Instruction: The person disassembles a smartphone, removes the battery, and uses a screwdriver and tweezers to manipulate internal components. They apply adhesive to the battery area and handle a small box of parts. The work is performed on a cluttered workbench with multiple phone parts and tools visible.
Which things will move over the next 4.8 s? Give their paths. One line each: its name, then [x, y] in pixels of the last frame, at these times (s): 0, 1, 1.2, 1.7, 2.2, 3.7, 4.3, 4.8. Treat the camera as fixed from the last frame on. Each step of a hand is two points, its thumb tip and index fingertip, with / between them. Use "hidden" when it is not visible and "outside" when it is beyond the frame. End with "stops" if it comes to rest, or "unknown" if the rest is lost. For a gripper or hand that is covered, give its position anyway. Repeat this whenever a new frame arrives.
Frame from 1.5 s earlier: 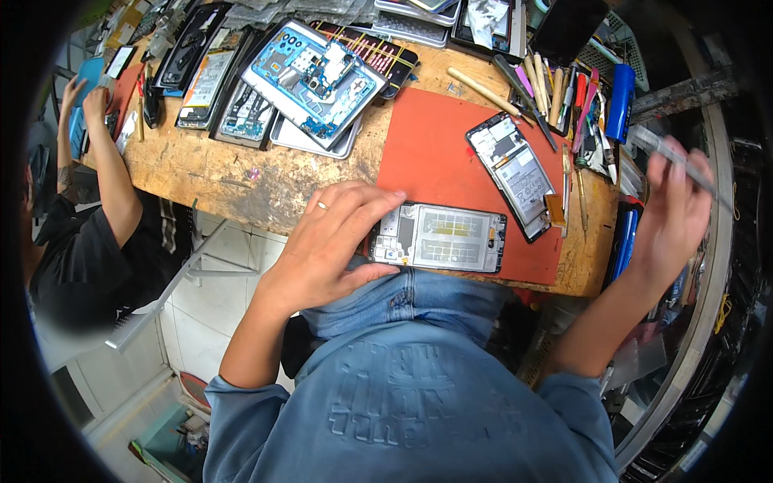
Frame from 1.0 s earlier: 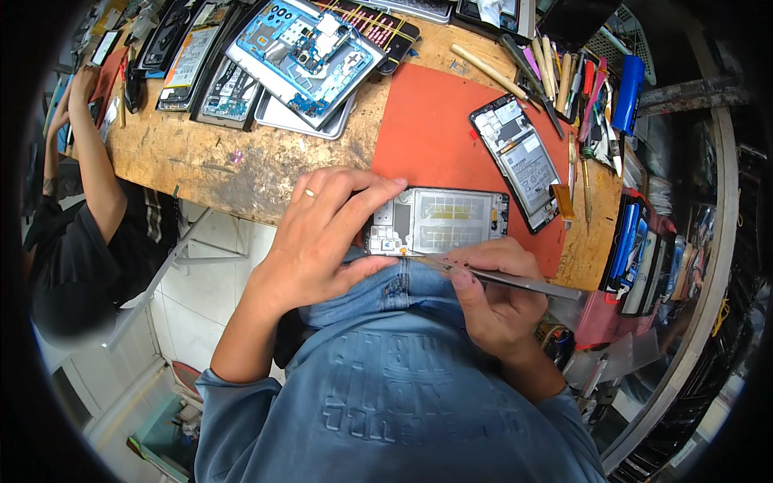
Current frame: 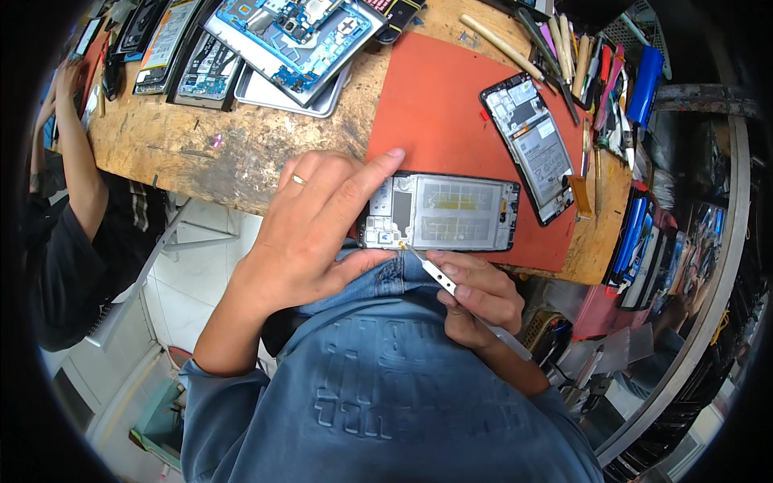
metal tweezers: [465, 302] [517, 284] [537, 279] [518, 289] [596, 273] [495, 280] [476, 289] [479, 286]
phone frame with empty battery bay: [441, 213] [440, 212] [436, 211] [444, 211] [432, 187] [425, 203] stops
left hand: [381, 254]/[401, 152] [381, 260]/[398, 224] [386, 256]/[395, 240] [394, 252]/[408, 207] [351, 162]/[360, 151] [371, 163]/[385, 158] [371, 166]/[388, 153] [376, 168]/[390, 155]
right hand: [438, 288]/[460, 290] [500, 285]/[513, 271] [508, 277]/[526, 261] [476, 278]/[493, 271] [577, 271]/[585, 235] [470, 274]/[505, 280] [438, 272]/[473, 284] [446, 266]/[475, 276]

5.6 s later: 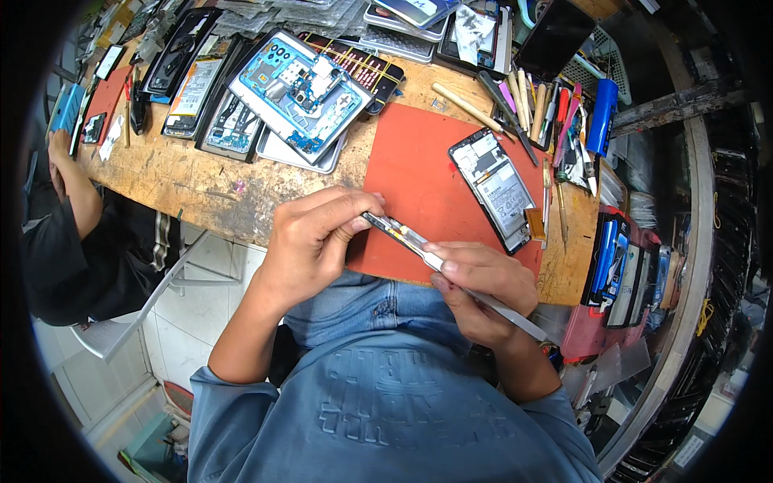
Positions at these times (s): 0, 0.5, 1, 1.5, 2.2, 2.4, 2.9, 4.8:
metal tweezers: [473, 292] [483, 309] [494, 306] [486, 285] [519, 238] [501, 251] [470, 254] [547, 162]
phone frame with empty battery bay: [408, 238] [404, 237] [407, 239] [403, 235] [424, 228] [421, 235] [421, 225] [421, 225]
small thin flex cable: [400, 229] [404, 234] [407, 236] [400, 226] [431, 191] [419, 204] [394, 232] [404, 161]
left hand: [365, 215]/[378, 204] [366, 223]/[381, 209] [366, 220]/[382, 206] [370, 213]/[380, 202] [360, 231]/[367, 209] [371, 266]/[364, 228] [399, 240]/[405, 224] unknown
right hand: [429, 277]/[442, 267] [436, 274]/[423, 251] [434, 268]/[419, 249] [429, 262]/[411, 241] [462, 228]/[458, 182] [449, 239]/[447, 201] [419, 253]/[423, 237] [492, 255]/[508, 231]

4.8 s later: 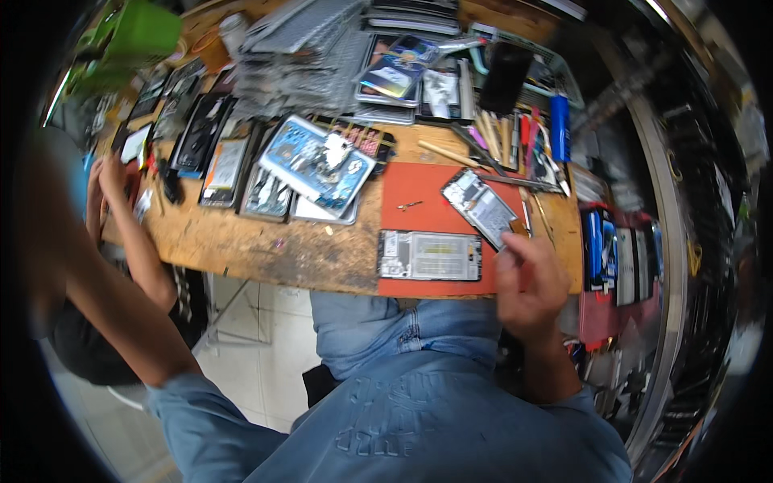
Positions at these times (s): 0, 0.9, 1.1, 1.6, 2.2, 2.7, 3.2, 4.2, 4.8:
grey and black marker pen: hidden [506, 273] [503, 269] [471, 284] [476, 281] [479, 281] [481, 280] [494, 275] [505, 272]
black marker cap: hidden [377, 265] [366, 279] [365, 286] [366, 287] [367, 286] [367, 286] [364, 286] [369, 281]
left hand: [87, 88]/[82, 81] [403, 292]/[377, 259] [407, 304]/[374, 268] [402, 303]/[375, 276] [402, 305]/[375, 278] [402, 304]/[375, 278] [401, 304]/[375, 278] [398, 305]/[373, 278] [387, 287]/[373, 275]
right hand: [490, 260]/[496, 238] [477, 264]/[470, 244] [462, 261]/[463, 250] [444, 273]/[450, 268] [449, 271]/[454, 265] [452, 270]/[455, 265] [453, 269]/[456, 262] [464, 260]/[466, 259] [471, 259]/[477, 257]

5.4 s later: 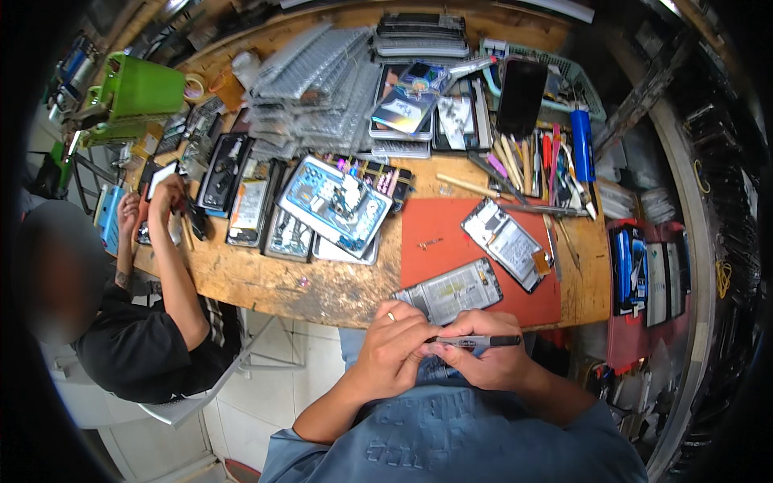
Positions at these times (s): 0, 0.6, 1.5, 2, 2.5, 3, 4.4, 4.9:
phone frame with empty battery bay: [449, 293] [450, 325] [429, 19] [423, 22] [423, 22] hidden hidden hidden
opened phone with battery and orange ribbon: [506, 245] [506, 245] [506, 245] [506, 245] [506, 245] [503, 246] [485, 275] [485, 275]
small thin flex cable: [430, 243] [430, 243] [430, 243] [430, 243] [430, 243] [431, 260] [462, 330] [464, 299]
grey and black marker pen: [473, 342] [58, 149] hidden hidden hidden hidden hidden hidden
left hand: [430, 341]/[436, 325] [63, 111]/[64, 99] [361, 285]/[362, 284] [373, 281]/[373, 281] [412, 257]/[412, 247] [420, 268]/[420, 266] [436, 334]/[444, 321] [439, 309]/[445, 294]
right hand: [432, 349]/[438, 329] [470, 354]/[454, 296] [449, 33]/[452, 18] unknown

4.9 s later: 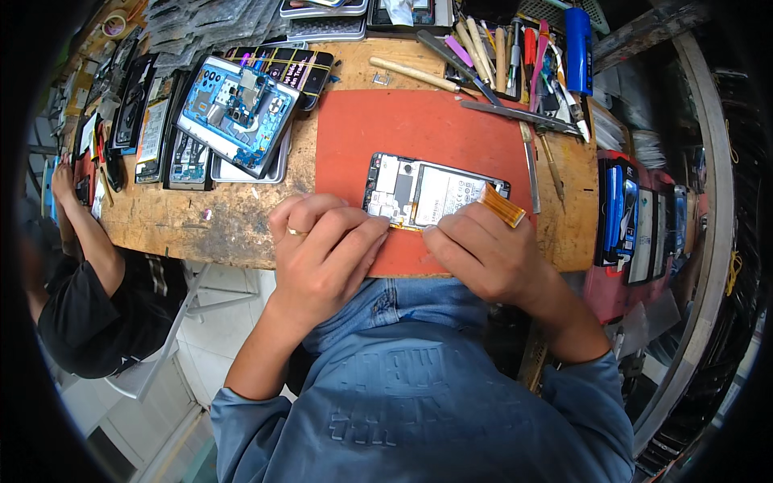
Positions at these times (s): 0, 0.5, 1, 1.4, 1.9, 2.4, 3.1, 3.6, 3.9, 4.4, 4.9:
left hand: [375, 240]/[380, 221] [374, 254]/[388, 230] [360, 234]/[370, 218] [376, 239]/[379, 221] [378, 248]/[390, 231] [382, 231]/[388, 217] [377, 226]/[378, 213] [375, 251]/[380, 233] [378, 249]/[388, 225] [380, 250]/[394, 228] [383, 254]/[393, 232]
right hand: [444, 249]/[438, 236] [443, 259]/[437, 243] [426, 249]/[423, 235] [426, 247]/[426, 235] [427, 246]/[422, 232] [423, 241]/[422, 229] [417, 236]/[427, 233] [420, 234]/[426, 225] [421, 235]/[421, 222] [434, 244]/[435, 227] [431, 262]/[437, 248]

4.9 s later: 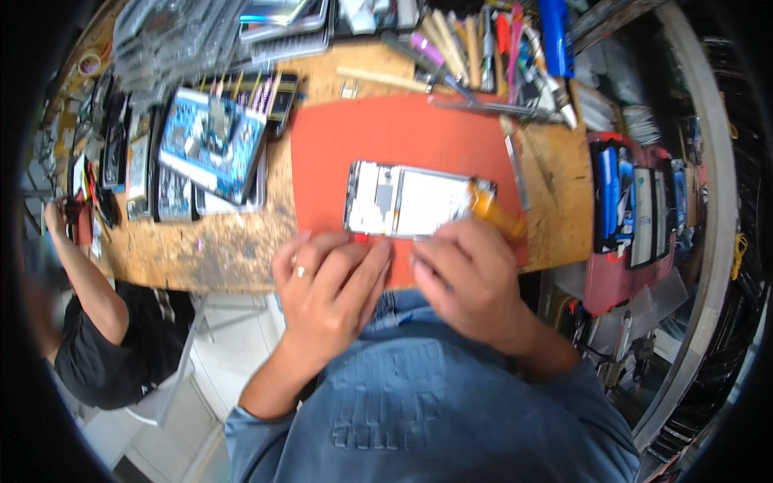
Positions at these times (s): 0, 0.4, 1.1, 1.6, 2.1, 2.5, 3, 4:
white and red glue tube: hidden outside outside outside [436, 277] [443, 336] [516, 283] [499, 278]
small white glue cap: hidden hidden hidden hidden [346, 281] [368, 307] [256, 228] hidden
left hand: [372, 266]/[378, 244] [267, 326]/[232, 254] [180, 316]/[156, 281] [289, 237]/[296, 235] [361, 285]/[350, 270] [371, 294]/[375, 296] [223, 222]/[262, 222] [369, 241]/[366, 229]
right hand: [420, 269]/[423, 256] [578, 74]/[578, 59] outside outside [476, 287]/[485, 220] [409, 338]/[396, 305] [493, 272]/[475, 246] [464, 265]/[469, 231]

